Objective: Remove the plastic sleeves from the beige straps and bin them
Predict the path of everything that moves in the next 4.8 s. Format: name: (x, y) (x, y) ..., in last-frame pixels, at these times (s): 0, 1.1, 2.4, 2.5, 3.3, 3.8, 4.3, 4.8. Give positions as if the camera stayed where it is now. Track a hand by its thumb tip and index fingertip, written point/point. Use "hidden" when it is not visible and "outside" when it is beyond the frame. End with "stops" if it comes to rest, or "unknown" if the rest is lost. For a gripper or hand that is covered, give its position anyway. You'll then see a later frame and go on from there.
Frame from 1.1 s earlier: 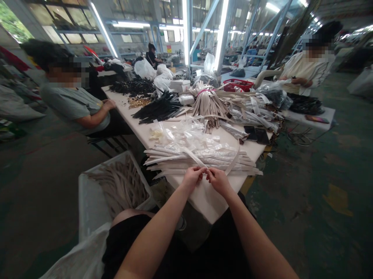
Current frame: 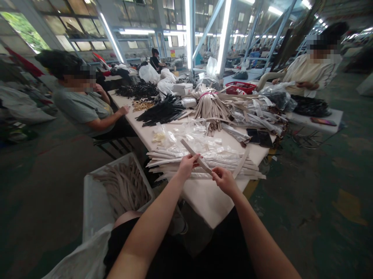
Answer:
beige strap: (212, 172) (216, 180) (205, 175) (205, 174) (197, 169) (192, 164) (193, 161) (201, 164)
clear plastic sleeve: (186, 146) (183, 157) (178, 160) (178, 161) (177, 163) (178, 160) (187, 159) (199, 164)
left hand: (199, 154)/(200, 155) (168, 145)/(167, 143) (200, 169)/(206, 170) (200, 168)/(206, 171) (202, 169)/(209, 171) (209, 167)/(216, 173) (222, 163)/(230, 172) (203, 171)/(202, 157)
right hand: (212, 172)/(212, 174) (215, 180)/(216, 186) (212, 179)/(213, 185) (213, 178)/(214, 185) (216, 176)/(219, 182) (219, 173)/(221, 180) (229, 167)/(228, 171) (241, 161)/(240, 162)

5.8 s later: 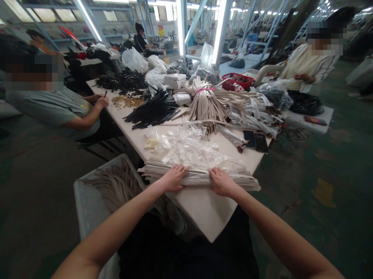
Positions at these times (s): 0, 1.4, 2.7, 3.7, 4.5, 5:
bunch of sleeved beige straps: (198, 176) (201, 178) (201, 186) (97, 189) (109, 188) (115, 188)
left hand: (184, 188)/(190, 168) (186, 188)/(196, 169) (189, 185)/(193, 182) (94, 224)/(89, 219) unknown

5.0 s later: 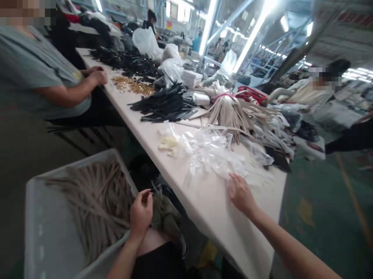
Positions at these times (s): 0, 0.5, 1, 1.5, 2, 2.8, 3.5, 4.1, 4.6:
beige strap: (214, 128) (214, 128) (214, 128) (214, 128) (214, 128) (214, 128) (238, 119) (218, 188) (220, 195)
clear plastic sleeve: hidden (250, 181) (255, 178) (258, 171) (256, 179) (245, 173) (224, 165) (229, 172) (226, 170)
left hand: (150, 196)/(149, 192) (250, 185)/(254, 181) (245, 174)/(245, 173) (225, 149)/(223, 149) (250, 165)/(247, 166) (248, 187)/(242, 189) (241, 184)/(239, 190) (243, 186)/(239, 190) (240, 182)/(235, 185)
right hand: (230, 185)/(227, 175) (254, 185)/(249, 183) (271, 183)/(266, 184) (296, 193)/(291, 195) (272, 192)/(263, 193) (254, 162)/(253, 162) (278, 111)/(280, 109) (272, 200)/(263, 203) (272, 212)/(260, 216)

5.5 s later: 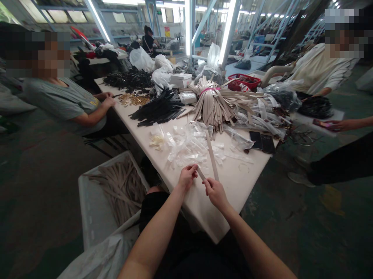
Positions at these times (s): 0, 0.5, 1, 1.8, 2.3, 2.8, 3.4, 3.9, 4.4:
beige strap: (214, 184) (213, 185) (212, 179) (212, 182) (211, 179) (214, 178) (208, 183) (208, 180) (203, 177)
clear plastic sleeve: (185, 156) (186, 151) (194, 145) (192, 149) (190, 151) (198, 157) (185, 144) (189, 151) (186, 152)
left hand: (197, 166)/(197, 168) (202, 169)/(200, 173) (210, 171)/(206, 177) (213, 177)/(209, 182) (216, 179)/(213, 182) (209, 179)/(212, 181) (177, 130)/(182, 129) (176, 129)/(173, 128) (200, 164)/(204, 170)
right hand: (205, 180)/(203, 186) (206, 179)/(204, 184) (210, 179)/(207, 185) (211, 183)/(207, 188) (213, 186)/(210, 189) (216, 184)/(212, 185) (215, 192)/(213, 198) (212, 186)/(210, 191) (206, 185)/(205, 190)

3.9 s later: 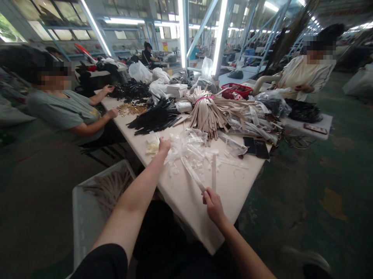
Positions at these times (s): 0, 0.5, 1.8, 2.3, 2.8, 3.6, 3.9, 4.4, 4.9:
beige strap: (202, 188) (198, 184) (200, 180) (198, 176) (195, 169) (192, 176) (196, 185) (199, 183) (199, 183)
clear plastic sleeve: (182, 159) (181, 159) (177, 154) (176, 154) (181, 157) (189, 175) (194, 185) (198, 183) (198, 183)
clear plastic sleeve: hidden hidden hidden hidden hidden hidden hidden (210, 167) (201, 177)
left hand: (171, 138)/(168, 137) (194, 172)/(198, 177) (199, 169)/(202, 172) (196, 167)/(200, 169) (203, 170)/(207, 174) (152, 156)/(154, 155) (155, 175)/(153, 173) (203, 180)/(203, 176) (198, 161)/(201, 163)
right hand: (206, 193)/(204, 199) (200, 192)/(200, 197) (207, 191)/(205, 196) (208, 188)/(208, 197) (208, 182)/(206, 183) (242, 196)/(243, 199) (245, 189)/(247, 191) (215, 166)/(216, 167) (208, 194)/(204, 191)

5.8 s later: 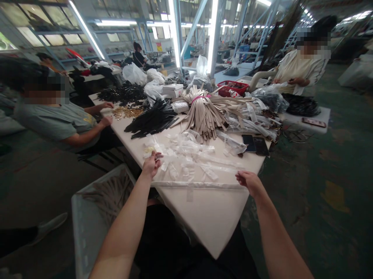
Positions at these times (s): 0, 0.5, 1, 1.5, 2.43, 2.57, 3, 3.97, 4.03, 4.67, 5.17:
clear plastic sleeve: (197, 164) (194, 165) (194, 165) (194, 165) (193, 155) (196, 157) (194, 161) (186, 158) (186, 158) (184, 159) (179, 161)
left hand: (155, 151)/(160, 154) (150, 156)/(149, 163) (155, 163)/(152, 158) (153, 165)/(150, 162) (162, 141)/(158, 135) (180, 153)/(177, 148) (203, 169)/(203, 173) (199, 168)/(199, 171) (199, 168)/(199, 171) (199, 169)/(198, 172) (197, 171)/(197, 175)
right hand: (237, 172)/(236, 175) (236, 171)/(234, 170) (234, 169)/(238, 166) (237, 166)/(238, 168) (225, 164)/(227, 167) (219, 166)/(222, 169) (207, 170)/(208, 172) (203, 142)/(205, 141) (204, 141)/(205, 140) stops

